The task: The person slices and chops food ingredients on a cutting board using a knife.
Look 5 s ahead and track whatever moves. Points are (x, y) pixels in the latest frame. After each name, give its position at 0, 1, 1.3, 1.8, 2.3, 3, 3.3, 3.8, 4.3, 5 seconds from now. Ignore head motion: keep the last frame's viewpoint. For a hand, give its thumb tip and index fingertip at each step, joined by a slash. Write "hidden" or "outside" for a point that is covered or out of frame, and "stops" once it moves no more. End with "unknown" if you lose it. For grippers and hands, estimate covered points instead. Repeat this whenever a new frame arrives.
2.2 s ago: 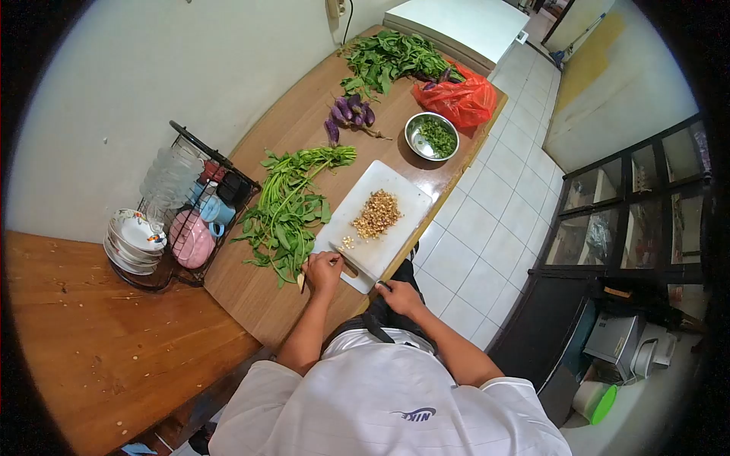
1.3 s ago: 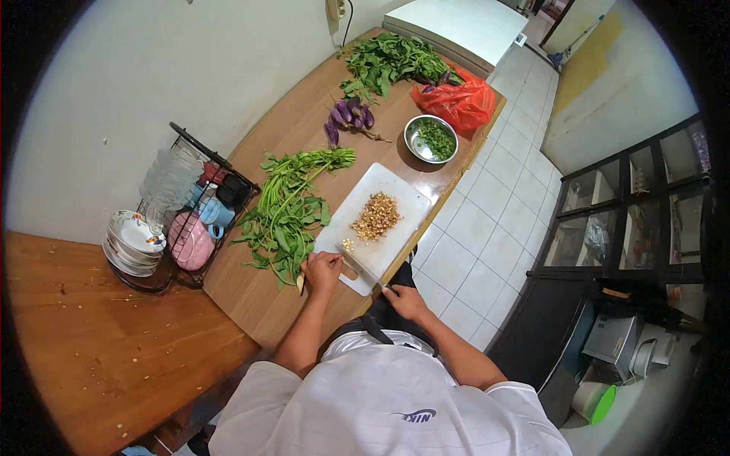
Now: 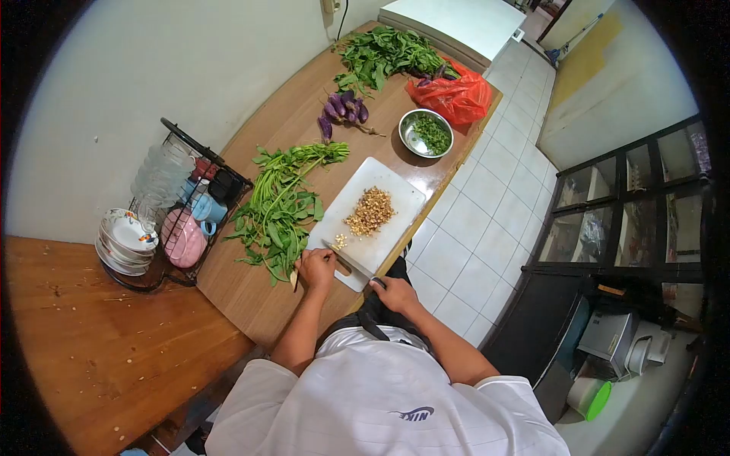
kitchen knife with black handle: (357, 266) (360, 265) (372, 270) (373, 253) (390, 256) (410, 249) (409, 242) (411, 241) (417, 244) (422, 264)
small brownish ingredient strip: (332, 254) (333, 255) (335, 238) hidden hidden hidden hidden hidden hidden hidden
left hand: (333, 255)/(331, 253) (335, 255)/(333, 252) (337, 240)/(335, 238) (324, 247)/(323, 243) (367, 239)/(337, 211) (377, 225)/(366, 209) (368, 219)/(361, 218) (346, 218)/(340, 216) (303, 190)/(298, 177) (313, 188)/(308, 184)
right hand: (373, 282)/(382, 287) (375, 281)/(384, 287) (391, 289)/(399, 297) (384, 271)/(391, 276) (404, 278)/(408, 276) (426, 270)/(430, 268) (429, 264)/(433, 262) (433, 262)/(438, 260) (435, 270)/(441, 270) (434, 291)/(440, 293)

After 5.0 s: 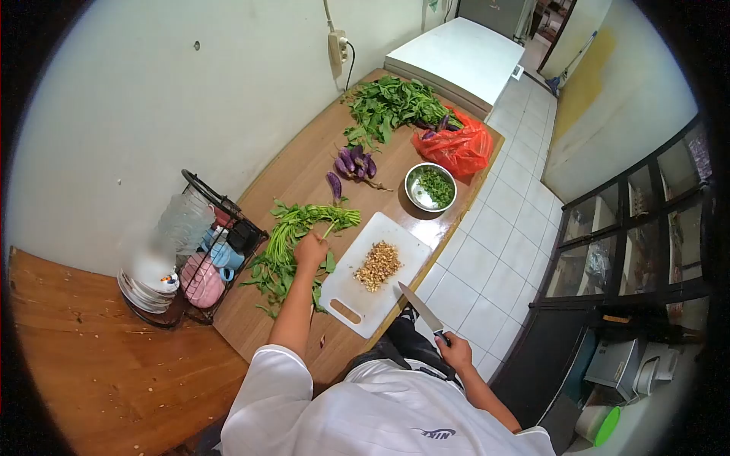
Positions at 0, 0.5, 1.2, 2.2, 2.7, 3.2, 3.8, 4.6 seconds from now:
kitchen knife with black handle: (425, 313) (388, 283) (363, 256) (424, 288) (405, 279) (390, 292) (384, 315) (381, 310)
small brownish ingredient strip: (323, 341) (323, 341) (323, 341) (323, 341) (323, 341) (322, 343) (356, 296) (354, 297)
left hand: (325, 242)/(320, 239) (323, 246)/(318, 240) (307, 249)/(304, 245) (338, 201)/(330, 191) (310, 252)/(300, 258) (324, 344)/(319, 340) (360, 297)/(357, 295) (359, 298)/(356, 296)
right hand: (436, 338)/(442, 339) (392, 294)/(395, 298) (371, 272)/(378, 277) (429, 314)/(428, 323) (413, 301)/(414, 313) (400, 308)/(402, 317) (401, 334)/(406, 338) (395, 327)/(400, 332)

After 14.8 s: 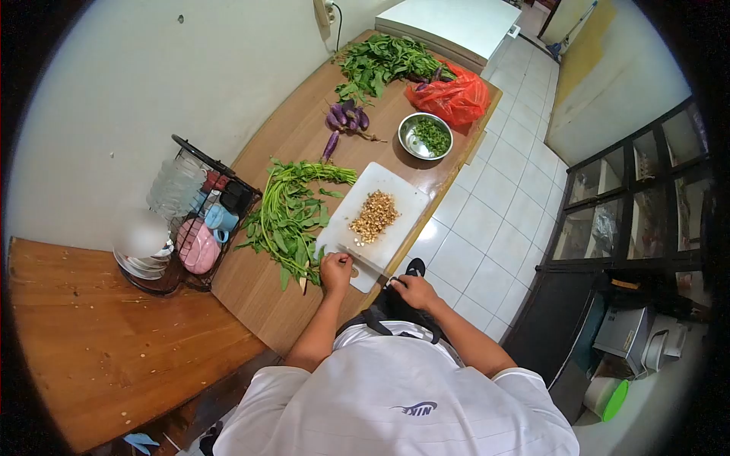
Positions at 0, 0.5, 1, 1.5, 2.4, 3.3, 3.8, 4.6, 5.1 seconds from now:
kitchen knife with black handle: (372, 267) (372, 259) (375, 272) (379, 259) (389, 265) (382, 251) (377, 252) (393, 263) (377, 255)
small brownish ingredient strip: (346, 259) (346, 258) (346, 259) (348, 258) (343, 254) (343, 255) (339, 245) hidden hidden
left hand: (351, 258)/(347, 257) (350, 259)/(348, 257) (348, 261)/(346, 259) (352, 257)/(350, 256) (349, 253)/(345, 253) (349, 255)/(346, 254) (345, 242)/(336, 243) (347, 247)/(346, 241) (334, 252)/(333, 242)
right hand: (393, 282)/(399, 284) (390, 276)/(398, 278) (396, 288)/(402, 291) (397, 278)/(403, 278) (406, 283)/(414, 284) (398, 265)/(404, 267) (390, 259)/(396, 263) (416, 273)/(419, 277) (397, 271)/(403, 273)

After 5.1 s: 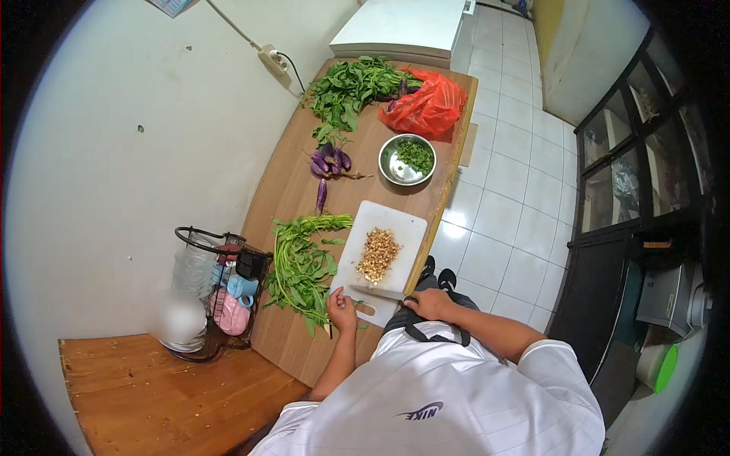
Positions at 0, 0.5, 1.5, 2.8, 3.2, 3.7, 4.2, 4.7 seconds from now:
kitchen knife with black handle: (384, 294) (398, 283) (419, 277) (408, 297) (392, 307) (386, 304) (383, 304) (375, 293)
pale peeled vegetable stick: (327, 329) (327, 329) hidden (366, 291) stops
left hand: (346, 298)/(343, 288) (377, 278)/(345, 262) (326, 317)/(319, 315) (370, 295)/(366, 293) (368, 294)/(365, 300) (367, 292)/(364, 291) stops
right hand: (405, 306)/(414, 304) (415, 297)/(425, 291) (435, 297)/(445, 297) (431, 315)/(439, 314) (411, 316)/(420, 321) (404, 316)/(415, 327) (400, 319)/(409, 321) (393, 310)/(402, 310)

